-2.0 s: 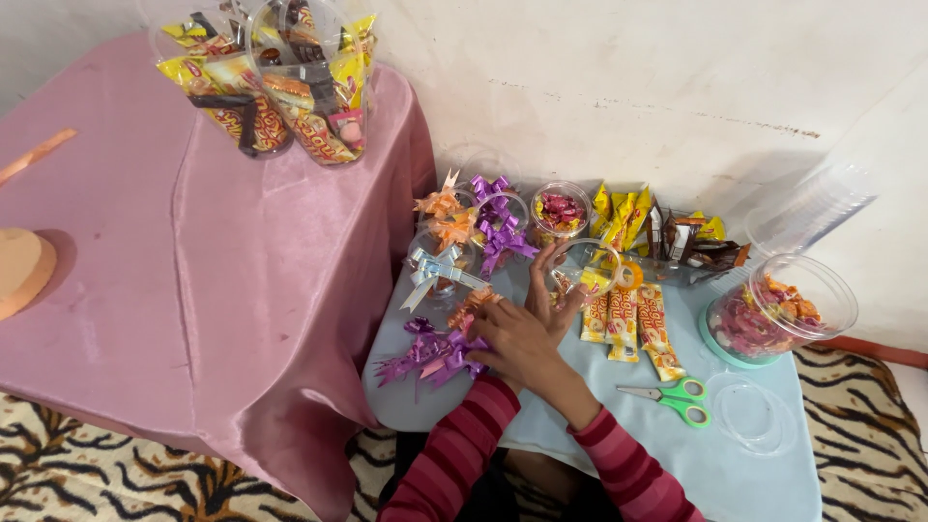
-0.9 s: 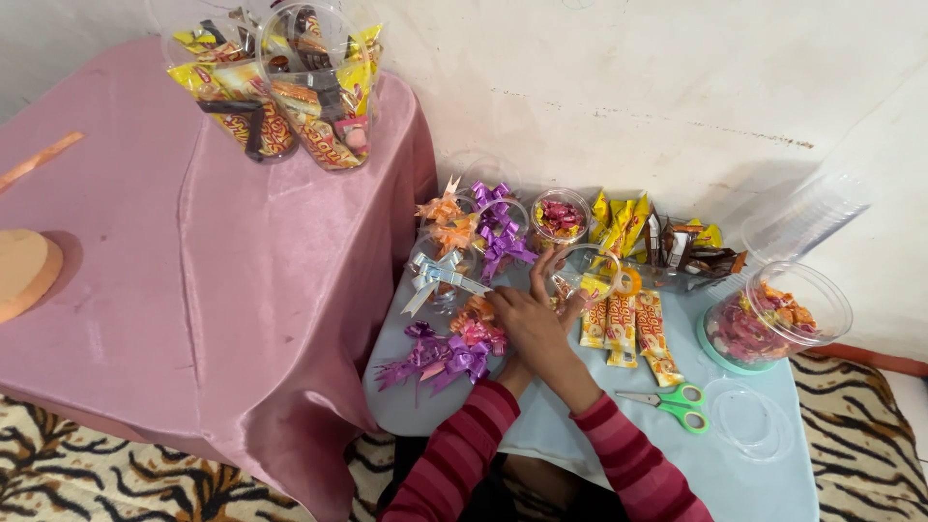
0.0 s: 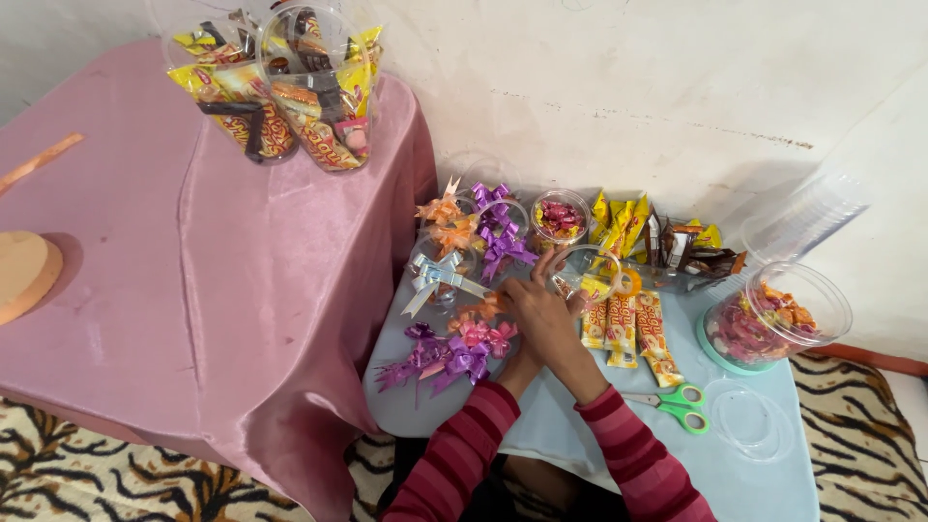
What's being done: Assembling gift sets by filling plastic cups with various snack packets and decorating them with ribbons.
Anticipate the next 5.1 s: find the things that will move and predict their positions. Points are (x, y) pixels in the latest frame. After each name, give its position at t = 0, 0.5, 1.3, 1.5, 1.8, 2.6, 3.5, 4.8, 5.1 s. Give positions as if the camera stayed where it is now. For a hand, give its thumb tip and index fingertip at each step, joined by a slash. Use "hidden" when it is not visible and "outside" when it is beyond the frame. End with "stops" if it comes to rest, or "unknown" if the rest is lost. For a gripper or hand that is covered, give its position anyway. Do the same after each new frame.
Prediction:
purple ribbon bow: (423, 349) (423, 349) (423, 349) (423, 349) (423, 349) (426, 321) (602, 292) (665, 303) (673, 315)
left hand: (583, 298)/(555, 256) (581, 295)/(549, 264) (579, 294)/(559, 254) (576, 295)/(560, 253) (584, 288)/(547, 246) (584, 293)/(547, 249) (576, 298)/(550, 258) (637, 329)/(652, 310) (651, 334)/(657, 307)
right hand: (599, 367)/(595, 353) (597, 384)/(595, 372) (470, 331)/(474, 324) (462, 333)/(467, 327) (429, 337)/(437, 325) (440, 320)/(431, 304) (599, 305)/(604, 269) (669, 313)/(678, 305) (668, 314)/(674, 305)

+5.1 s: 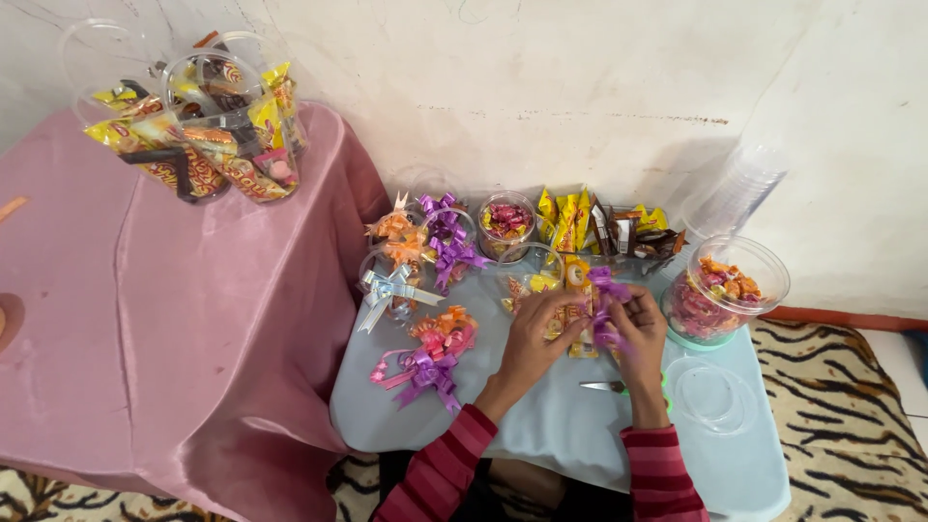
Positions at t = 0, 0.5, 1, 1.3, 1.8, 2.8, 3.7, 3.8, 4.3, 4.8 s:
purple ribbon bow: (605, 302) (608, 306) (599, 293) (599, 296) (570, 313) (597, 308) (578, 331) (582, 326) (572, 304) (582, 322)
left hand: (584, 322)/(583, 295) (601, 314)/(586, 270) (582, 292)/(585, 267) (587, 298)/(596, 282) (576, 305)/(582, 278) (564, 319)/(566, 303) (582, 331)/(585, 301) (580, 323)/(578, 295) (574, 326)/(575, 304) (565, 341)/(564, 327)
right hand: (608, 301)/(612, 292) (589, 315)/(596, 294) (624, 298)/(615, 278) (608, 302)/(605, 281) (614, 297)/(613, 284) (602, 306)/(608, 299) (597, 331)/(586, 328) (603, 327)/(590, 313) (583, 336)/(584, 319) (621, 309)/(642, 275)

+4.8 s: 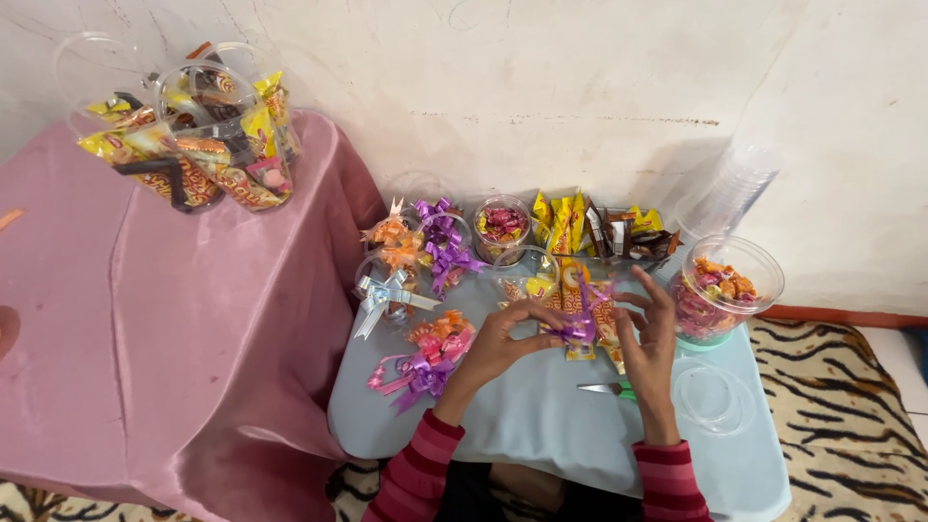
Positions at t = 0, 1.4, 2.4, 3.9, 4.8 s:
purple ribbon bow: (579, 323) (562, 334) (570, 305) (575, 309) (579, 320)
left hand: (561, 342)/(560, 329) (541, 329)/(541, 312) (541, 302)/(539, 299) (563, 315)/(555, 304) (569, 320)/(569, 311)
right hand: (618, 310)/(638, 276) (609, 309)/(607, 299) (581, 325)/(598, 315) stops

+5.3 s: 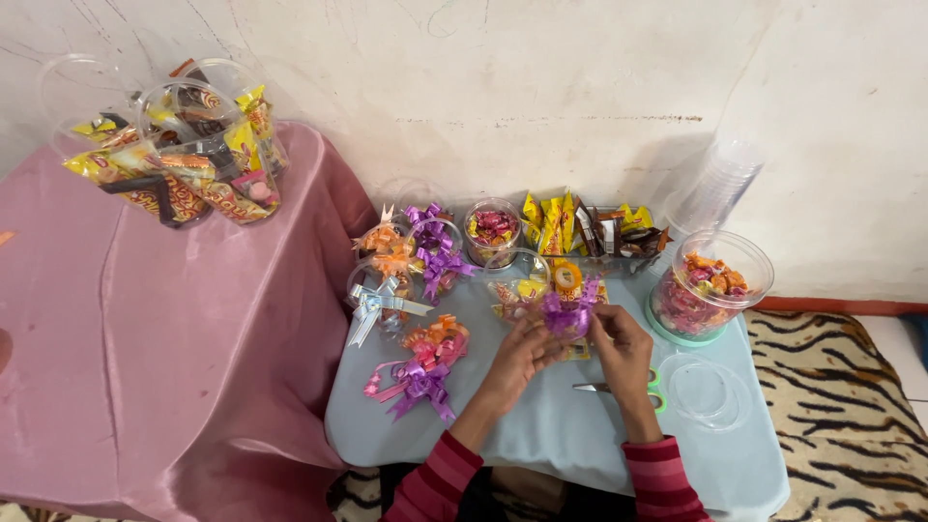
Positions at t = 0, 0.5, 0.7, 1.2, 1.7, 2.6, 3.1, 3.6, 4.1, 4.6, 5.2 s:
purple ribbon bow: (570, 312) (578, 298) (586, 294) (592, 290) (595, 292) (587, 301) (583, 300) (537, 291) (590, 308) (587, 316) (576, 324)
left hand: (544, 324)/(552, 314) (583, 320)/(575, 317) (588, 311)/(584, 305) (594, 309)/(596, 298) (587, 307)/(588, 301) (577, 310)/(579, 304) (570, 303)/(573, 298) (527, 289)/(532, 290) (576, 318)/(581, 306) (571, 324)/(577, 308) (559, 315)/(567, 326)
right hand: (589, 318)/(587, 315) (605, 308)/(588, 313) (603, 309)/(596, 311) (601, 310)/(598, 310) (588, 317)/(589, 320) (587, 329)/(586, 309) (586, 327)/(592, 315) (592, 318)/(595, 312) (628, 312)/(605, 304) (584, 313)/(587, 319) (578, 327)/(582, 323)

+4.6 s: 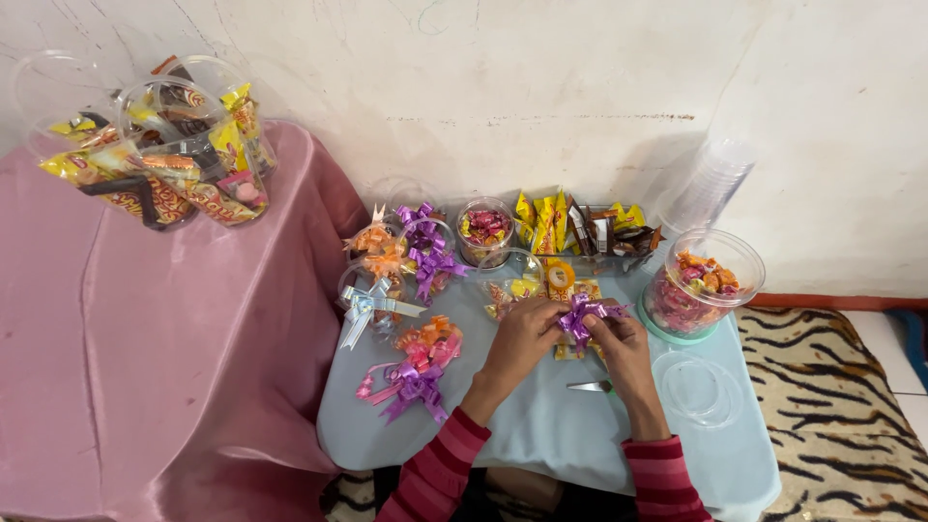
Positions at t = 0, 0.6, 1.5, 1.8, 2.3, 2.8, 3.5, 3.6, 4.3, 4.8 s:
purple ribbon bow: (580, 318) (569, 326) (575, 320) (578, 315) (577, 322) (572, 330) (566, 338) stops
left hand: (564, 325)/(569, 310) (552, 317)/(560, 328) (581, 329)/(564, 314) (584, 331)/(564, 298) (583, 334)/(574, 315) (564, 334)/(566, 324) (565, 339)/(563, 332) (565, 338)/(563, 332) (562, 337)/(568, 335) (564, 340)/(567, 345)
right hand: (577, 315)/(580, 321) (571, 329)/(575, 324) (579, 324)/(588, 329) (586, 323)/(595, 330) (586, 331)/(592, 332) (592, 320)/(583, 312) (590, 332)/(576, 335) (588, 332)/(577, 336) (589, 334)/(580, 342) (563, 336)/(565, 332)

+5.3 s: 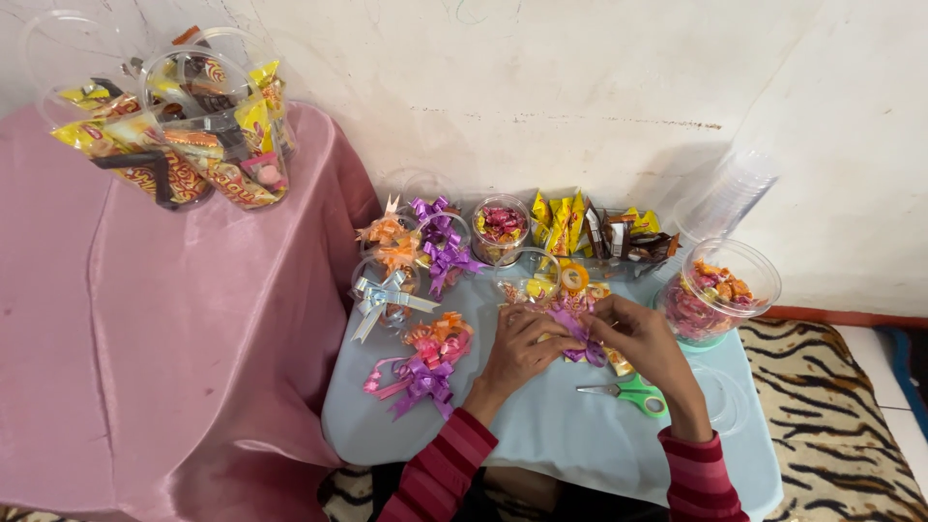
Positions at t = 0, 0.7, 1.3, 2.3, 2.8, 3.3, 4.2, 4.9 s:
purple ribbon bow: (579, 336) (581, 331) (581, 334) (583, 339) (583, 334) (577, 328) (570, 322) (559, 289)
left hand: (574, 340)/(580, 344) (568, 333)/(579, 343) (570, 335)/(577, 339) (571, 339)/(562, 322) (567, 339)/(557, 319) (572, 339)/(561, 311) (572, 333)/(562, 302) (553, 291)/(517, 274)
right hand: (588, 330)/(586, 325) (596, 319)/(597, 312) (592, 326)/(604, 297) (572, 352)/(571, 328) (578, 354)/(584, 331) (576, 345)/(587, 336) (570, 339)/(577, 337) (592, 320)/(580, 323)

